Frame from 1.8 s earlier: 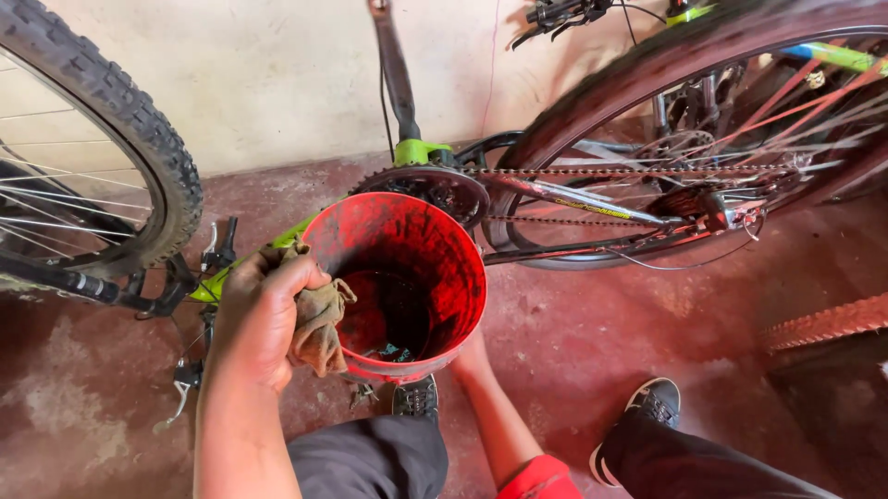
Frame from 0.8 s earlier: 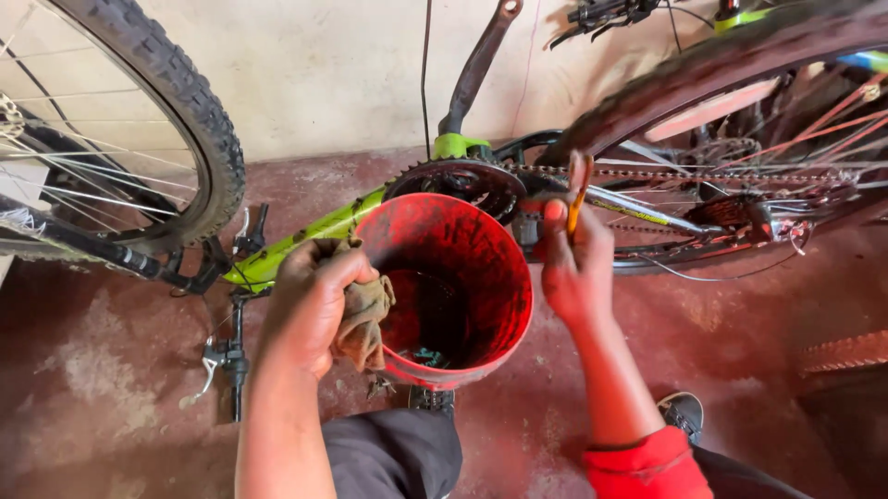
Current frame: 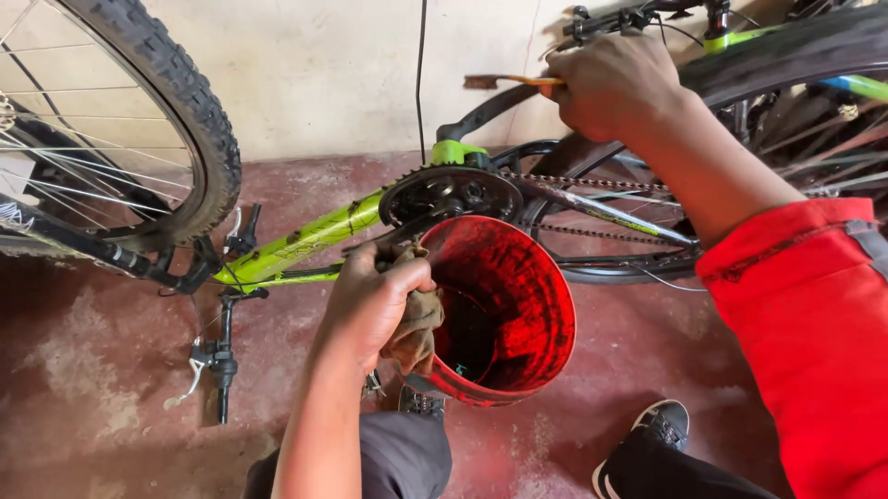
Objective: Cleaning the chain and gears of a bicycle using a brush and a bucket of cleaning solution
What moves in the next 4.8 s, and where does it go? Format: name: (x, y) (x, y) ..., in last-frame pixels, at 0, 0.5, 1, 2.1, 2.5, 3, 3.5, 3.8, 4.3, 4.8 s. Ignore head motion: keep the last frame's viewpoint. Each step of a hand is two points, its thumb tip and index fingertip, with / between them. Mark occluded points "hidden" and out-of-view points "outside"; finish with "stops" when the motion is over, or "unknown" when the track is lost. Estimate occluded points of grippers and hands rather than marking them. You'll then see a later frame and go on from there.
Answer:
red plastic bucket: (491, 310) (508, 325) (527, 379) (533, 344) (546, 324) (546, 318) (545, 319) (552, 333) (559, 335) (557, 356)
brown rag: (415, 322) (439, 333) (477, 369) (497, 347) (492, 331) (494, 336) (495, 332) (504, 344) (504, 342) (505, 351)
orange toothbrush: (519, 80) (499, 42) (297, 242) (323, 179) (433, 116) (533, 123) (579, 155) (597, 192) (614, 276) (529, 241)
black bicycle crankset: (451, 202) (446, 199) (452, 198) (454, 198) (432, 210) (440, 207) (442, 209) (448, 210) (420, 219) (420, 219)
left hand: (421, 273)/(421, 266) (451, 282)/(445, 275) (488, 294)/(478, 287) (488, 287)/(479, 279) (500, 295)/(478, 278) (510, 292)/(481, 275) (506, 296)/(482, 279) (519, 305)/(490, 283) (512, 304)/(495, 287) (530, 313)/(507, 299)
right hand: (553, 83)/(567, 83) (555, 58)/(562, 56) (350, 236)/(333, 206) (357, 197)/(377, 154) (443, 156)/(466, 158) (512, 169)/(535, 178) (548, 195)/(558, 206) (565, 226)/(584, 238) (619, 299)/(606, 265) (569, 276)/(557, 223)

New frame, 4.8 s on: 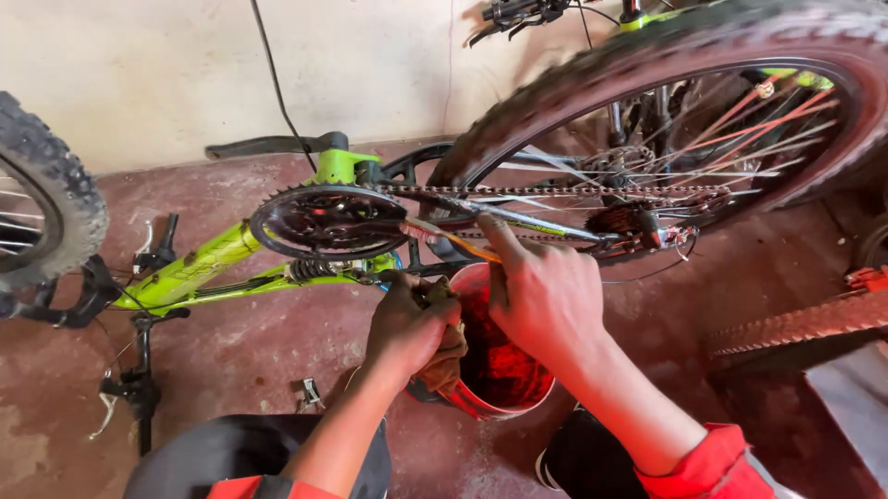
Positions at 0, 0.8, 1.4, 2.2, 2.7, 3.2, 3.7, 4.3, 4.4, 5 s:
red plastic bucket: (494, 353) (523, 379) (546, 351) (527, 323) (525, 315) (527, 318) (529, 316) (531, 320) stops
brown rag: (443, 352) (489, 378) (503, 360) (495, 348) (493, 338) (498, 338) (498, 337) (502, 339) stops
orange toothbrush: (458, 241) (490, 340) (553, 348) (556, 318) (560, 303) (599, 270) (654, 225) (755, 213) (744, 211) (652, 213)
left hand: (464, 313)/(444, 299) (493, 344)/(478, 341) (507, 325)/(487, 314) (496, 315)/(470, 304) (479, 302)/(464, 302) (481, 301)/(467, 307) (484, 298)/(466, 302) (487, 302)/(469, 304) stops
right hand: (498, 274)/(484, 222) (526, 360)/(535, 324) (578, 365)/(572, 353) (596, 331)/(582, 320) (605, 303)/(606, 309) (641, 277)/(642, 279) (700, 243)/(702, 242) (803, 227)/(812, 240) (792, 223)/(803, 240) (691, 221)/(697, 229)

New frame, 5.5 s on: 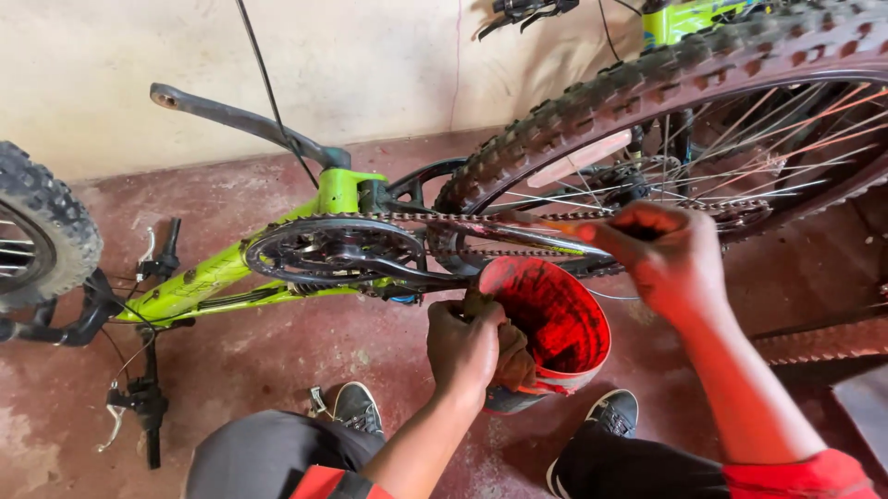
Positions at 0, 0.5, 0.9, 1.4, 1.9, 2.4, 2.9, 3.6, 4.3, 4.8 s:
red plastic bucket: (541, 330) (534, 320) (535, 323) (538, 324) (545, 326) (541, 324) (542, 324) (536, 327) (524, 338) (529, 351)
orange toothbrush: (544, 225) (536, 214) (639, 213) (769, 213) (635, 226) (737, 215) (777, 216) (544, 222) (478, 230) (434, 232)
right hand: (588, 233)/(602, 244) (570, 233)/(585, 242) (681, 234)/(690, 248) (814, 236)/(823, 260) (671, 246)/(686, 266) (782, 236)/(788, 262) (818, 238)/(817, 265) (575, 240)/(589, 259) (515, 248)/(528, 273) (478, 252)/(488, 269)

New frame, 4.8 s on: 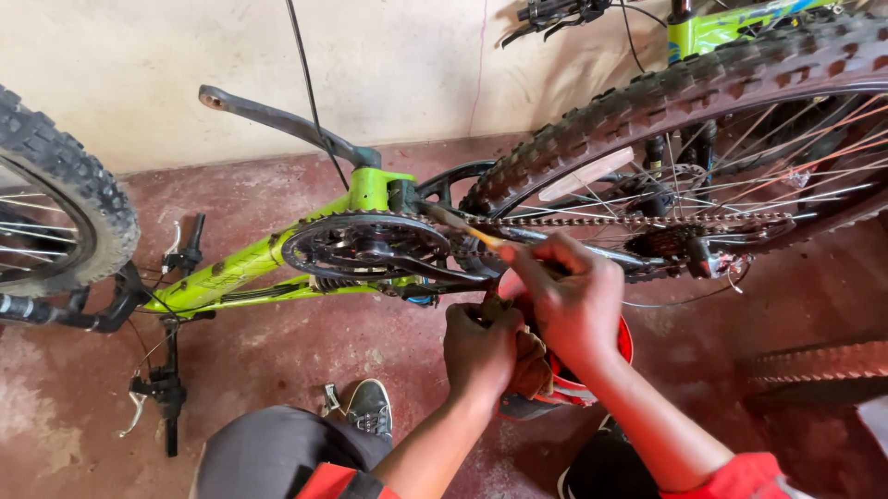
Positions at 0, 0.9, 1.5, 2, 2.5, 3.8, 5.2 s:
red plastic bucket: (558, 355) (605, 323) (603, 323) (608, 324) (603, 325) (500, 358) (513, 351)
brown rag: (531, 363) (571, 344) (566, 344) (571, 345) (567, 346) (473, 385) (475, 409)
orange toothbrush: (472, 230) (789, 230) (709, 232) (812, 231) (672, 237) (480, 276) (340, 310)
black bicycle crankset: (365, 245) (365, 245) (365, 245) (365, 245) (365, 245) (395, 202) (397, 229)
left hand: (528, 320)/(501, 319) (556, 301)/(537, 300) (564, 305)/(541, 301) (554, 305)/(548, 315) (551, 304)/(534, 305) (471, 343)/(449, 339) (462, 343)/(448, 347)
right hand: (514, 253)/(523, 269) (831, 262)/(840, 284) (740, 260)/(744, 282) (846, 259)/(851, 282) (703, 264)/(704, 291) (492, 296)/(511, 303) (359, 332)/(380, 341)

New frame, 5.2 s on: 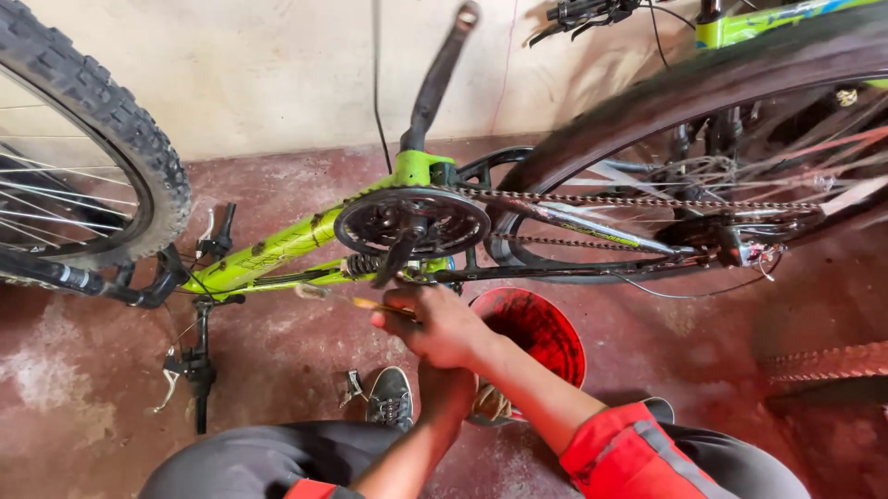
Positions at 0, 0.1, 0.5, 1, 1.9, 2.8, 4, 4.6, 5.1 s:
red plastic bucket: (527, 344) (526, 348) (546, 347) (574, 340) (580, 335) (573, 336) (615, 326) (618, 322) (612, 318)
brown rag: (490, 401) (485, 408) (497, 348) (525, 400) (533, 356) (532, 351) (565, 347) (563, 340) (558, 338)
orange toothbrush: (358, 301) (326, 299) (271, 272) (374, 214) (598, 339) (573, 347) (681, 290) (842, 197) (853, 204)
black bicycle crankset: (412, 223) (406, 226) (403, 224) (395, 217) stops
left hand: (477, 336)/(463, 340) (480, 333)/(466, 337) (498, 334)/(480, 337) (520, 335)/(498, 335) (531, 321)/(514, 304) (536, 320)/(516, 301) (557, 302)/(541, 298) (557, 300)/(545, 294) (553, 298)/(541, 291)
right hand: (377, 322)/(398, 331) (353, 321)/(369, 337) (305, 305)/(309, 332) (402, 275)/(394, 296) (627, 355)/(623, 340) (594, 367)/(596, 356) (711, 296)/(708, 290) (886, 222)/outside outside

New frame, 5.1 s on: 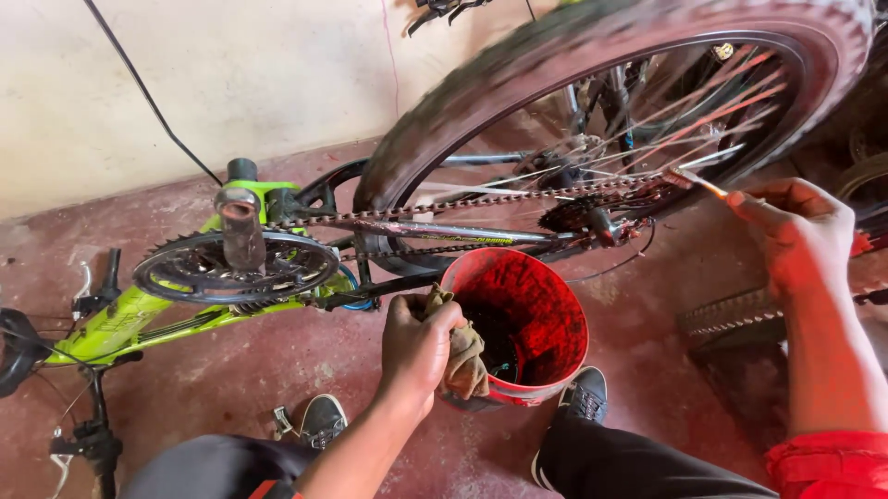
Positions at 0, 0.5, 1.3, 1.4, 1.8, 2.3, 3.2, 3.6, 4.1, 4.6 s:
red plastic bucket: (512, 326) (510, 326) (508, 331) (507, 328) (507, 330) (506, 333) (466, 340) (465, 341) (473, 343) (443, 354)
brown rag: (463, 355) (465, 355) (462, 357) (463, 356) (463, 358) (462, 361) (423, 374) (425, 375) (432, 378) (404, 390)
orange toothbrush: (705, 184) (700, 181) (697, 181) (708, 179) (706, 182) (701, 179) (449, 216) (619, 199) (597, 210) (401, 253)
left hand: (452, 316)/(443, 308) (452, 318)/(442, 309) (452, 319)/(440, 314) (452, 320)/(440, 314) (453, 320)/(440, 315) (452, 322)/(439, 318) (408, 333)/(392, 330) (413, 338)/(396, 332) (415, 340)/(403, 335) (384, 347)/(372, 347)
right hand: (741, 203)/(751, 191) (738, 192)/(749, 188) (738, 192)/(750, 189) (744, 196)/(756, 192) (743, 197)/(753, 192) (735, 195)/(747, 193) (484, 228)/(497, 227) (649, 221)/(667, 222) (625, 236)/(635, 233) (436, 262)/(449, 261)

